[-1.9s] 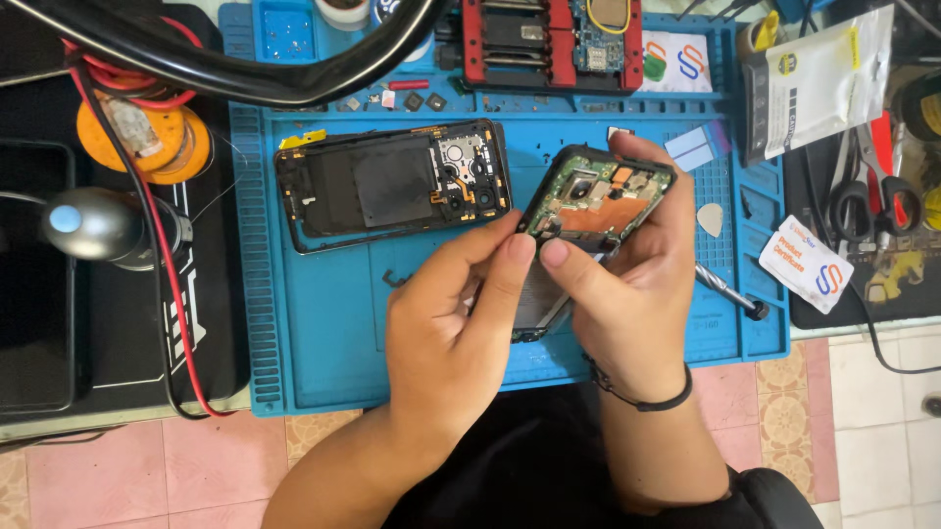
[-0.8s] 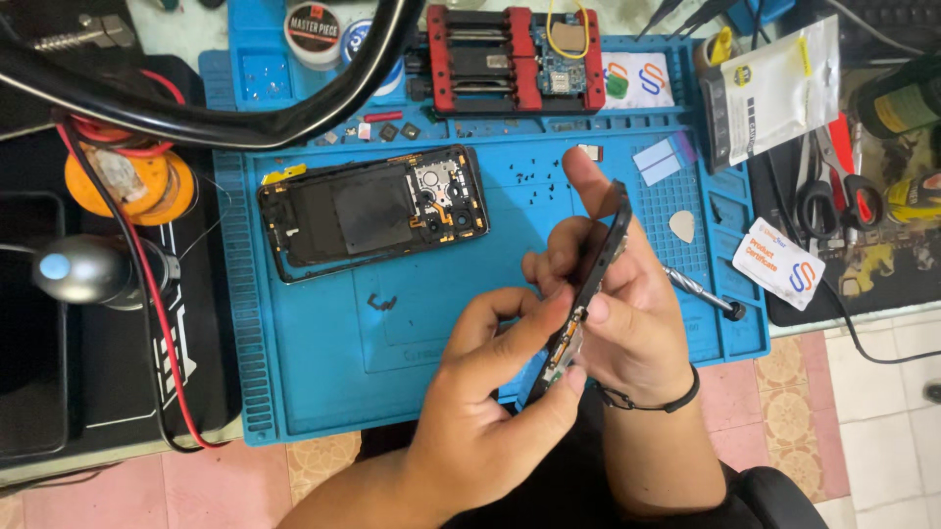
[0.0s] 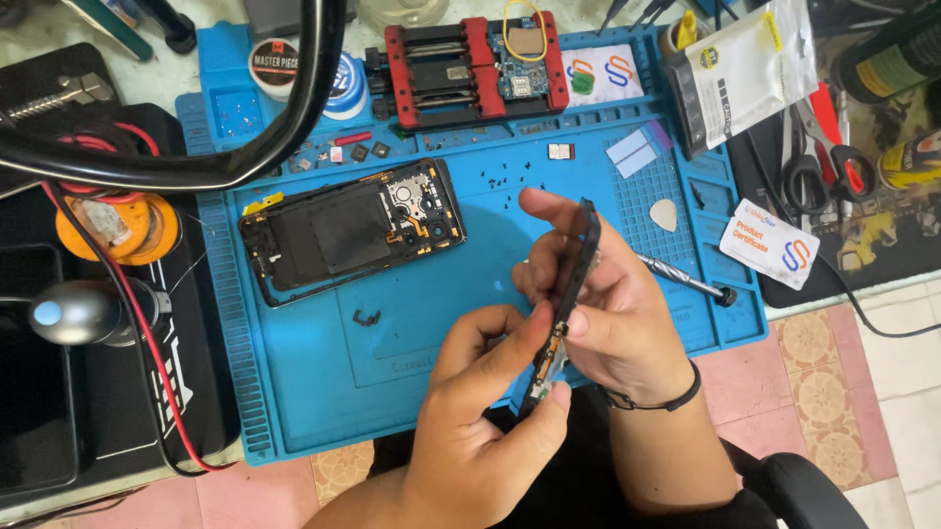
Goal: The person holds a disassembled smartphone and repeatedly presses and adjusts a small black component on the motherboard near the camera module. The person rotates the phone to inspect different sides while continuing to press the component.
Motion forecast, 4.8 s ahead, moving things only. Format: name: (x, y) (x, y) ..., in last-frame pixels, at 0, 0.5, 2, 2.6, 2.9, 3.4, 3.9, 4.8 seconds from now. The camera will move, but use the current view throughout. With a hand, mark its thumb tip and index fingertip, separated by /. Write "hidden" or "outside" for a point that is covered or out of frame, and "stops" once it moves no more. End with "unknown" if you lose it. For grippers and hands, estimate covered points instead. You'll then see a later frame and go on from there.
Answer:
disassembled smartphone with exposed motherboard: (563, 312) (601, 324) (654, 278) (641, 277) (644, 281) (646, 276) (644, 286) (641, 288)
left hand: (561, 401)/(554, 316) (593, 408)/(595, 324) (627, 326)/(606, 245) (585, 279)/(601, 272) (592, 283)/(602, 277) (589, 268)/(591, 270) (584, 288)/(594, 279) (578, 297)/(585, 265)
right hand: (568, 322)/(534, 199) (602, 337)/(580, 244) (658, 284)/(644, 220) (609, 280)/(616, 227) (612, 286)/(620, 237) (614, 283)/(625, 225) (606, 298)/(615, 249) (607, 302)/(614, 249)

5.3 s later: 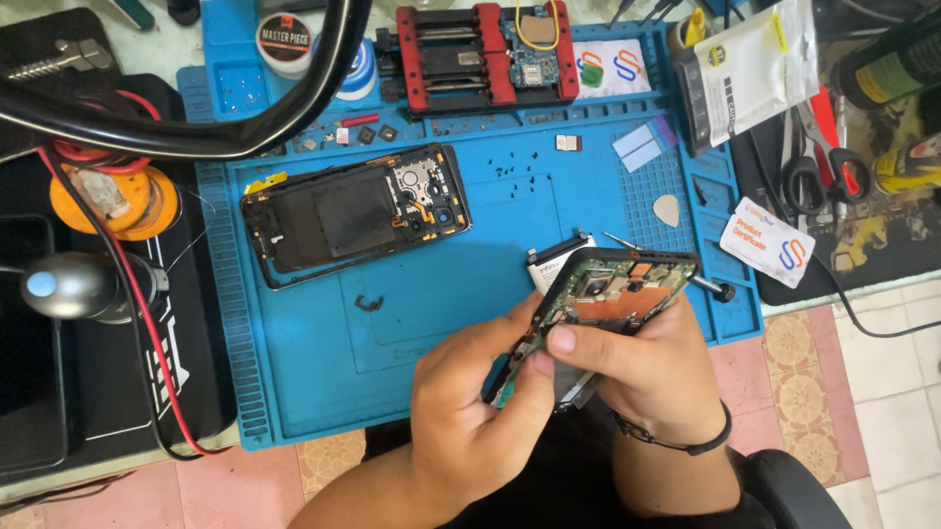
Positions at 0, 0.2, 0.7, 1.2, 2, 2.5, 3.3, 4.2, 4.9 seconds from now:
disassembled smartphone with exposed motherboard: (591, 325) (592, 325) (579, 313) (537, 302) (536, 342) (573, 376) (569, 347) (581, 345) (624, 362)
left hand: (542, 356)/(539, 298) (542, 359)/(537, 298) (527, 337)/(522, 284) (488, 329)/(482, 266) (528, 381)/(539, 336) (542, 395)/(552, 350) (555, 380)/(558, 336) (567, 391)/(564, 344) (595, 395)/(600, 342)
right hand: (560, 335)/(567, 275) (563, 336)/(570, 276) (547, 318)/(549, 268) (575, 309)/(559, 259) (572, 359)/(558, 321) (608, 384)/(592, 336) (615, 350)/(612, 325) (627, 357)/(604, 317) (655, 370)/(638, 327)

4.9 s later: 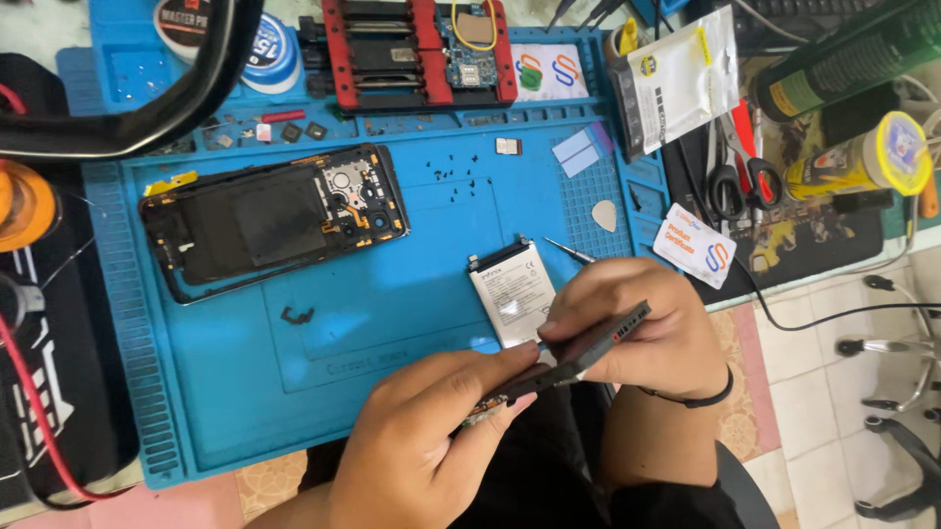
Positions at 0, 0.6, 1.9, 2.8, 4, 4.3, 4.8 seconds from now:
disassembled smartphone with exposed motherboard: (550, 370) (548, 373) (500, 325) (528, 349) (553, 361) (550, 369) (540, 371)
left hand: (522, 404)/(525, 352) (525, 411)/(528, 358) (501, 372)/(501, 310) (519, 385)/(512, 340) (550, 410)/(532, 353) (539, 419)/(533, 355) (528, 419)/(522, 360)
right hand: (580, 377)/(565, 336) (575, 381)/(567, 348) (542, 335)/(565, 263) (555, 361)/(589, 346) (611, 368)/(630, 352) (623, 377)/(646, 332) (583, 367)/(615, 300)

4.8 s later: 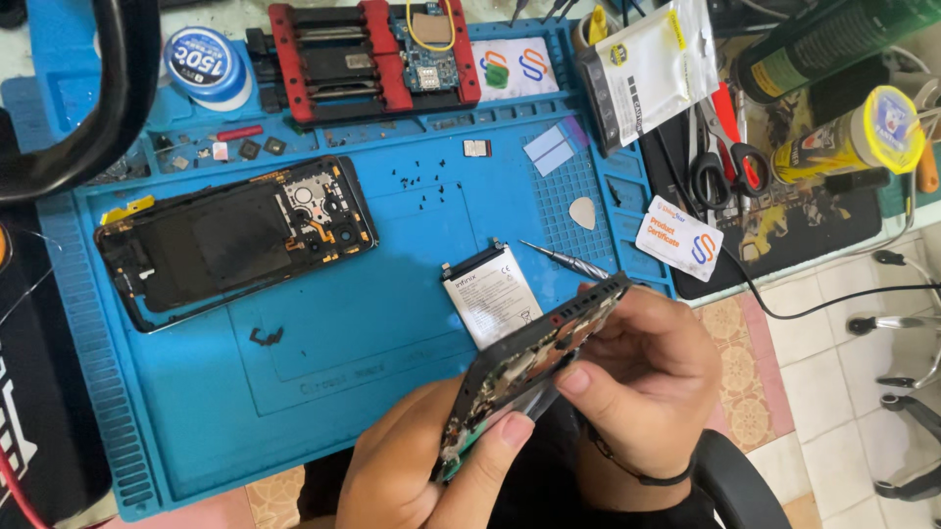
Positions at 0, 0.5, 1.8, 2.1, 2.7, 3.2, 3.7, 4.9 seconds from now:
disassembled smartphone with exposed motherboard: (523, 378) (511, 372) (553, 424) (559, 432) (580, 393) (579, 398) (542, 392) (520, 345)
left hand: (513, 428)/(504, 368) (499, 419)/(490, 374) (513, 438)/(508, 394) (499, 467)/(511, 403) (519, 446)/(526, 373) (489, 432)/(528, 371) (458, 404)/(504, 360) (496, 383)/(503, 340)
right hand: (567, 372)/(596, 301) (549, 370)/(579, 302) (584, 414)/(582, 359) (593, 415)/(590, 376) (599, 360)/(585, 329) (606, 380)/(596, 339) (581, 394)/(592, 357) (569, 366)/(590, 329)

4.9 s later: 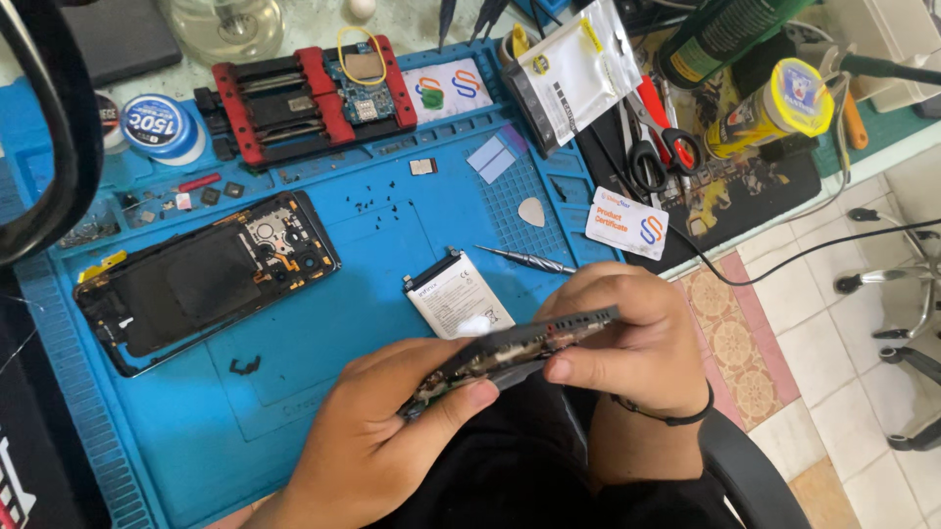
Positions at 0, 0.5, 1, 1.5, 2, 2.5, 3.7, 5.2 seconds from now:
disassembled smartphone with exposed motherboard: (503, 359) (535, 386) (548, 388) (547, 381) (527, 350) (506, 337) (492, 304) (472, 314)
left hand: (485, 398)/(487, 356) (473, 403)/(501, 358) (480, 405)/(511, 359) (474, 402)/(507, 353) (497, 382)/(502, 333) (495, 373)/(497, 334) (489, 340)/(474, 287) (492, 332)/(447, 313)
right hand: (551, 372)/(565, 334) (556, 382)/(561, 340) (577, 394)/(569, 344) (561, 373)/(564, 340) (556, 357)/(559, 319) (555, 345)/(560, 311) (544, 305)/(531, 262) (520, 312)/(525, 287)

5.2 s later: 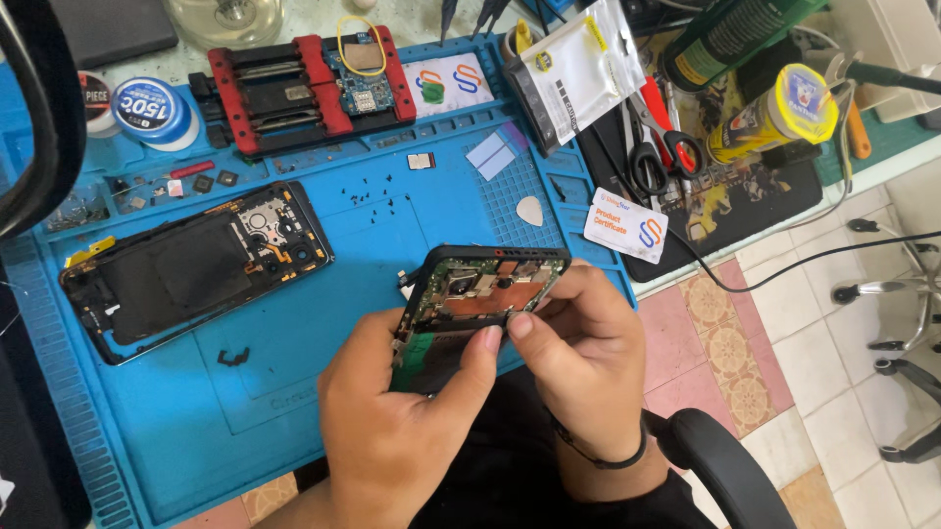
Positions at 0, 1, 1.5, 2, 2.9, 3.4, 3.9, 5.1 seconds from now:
disassembled smartphone with exposed motherboard: (470, 319) (455, 305) (459, 305) (437, 268) (454, 311) (482, 370) (546, 402) (490, 317)
left hand: (490, 338)/(446, 317) (471, 329)/(447, 300) (467, 336)/(448, 302) (438, 278)/(437, 271) (459, 341)/(436, 312) (482, 387)/(442, 359) (495, 396)/(486, 369) (488, 354)/(473, 316)
right hand: (519, 318)/(525, 293) (506, 319)/(535, 293) (507, 313)/(530, 290) (483, 296)/(504, 239) (490, 324)/(498, 279) (504, 379)/(522, 339) (564, 378)/(565, 360) (557, 327)/(545, 267)

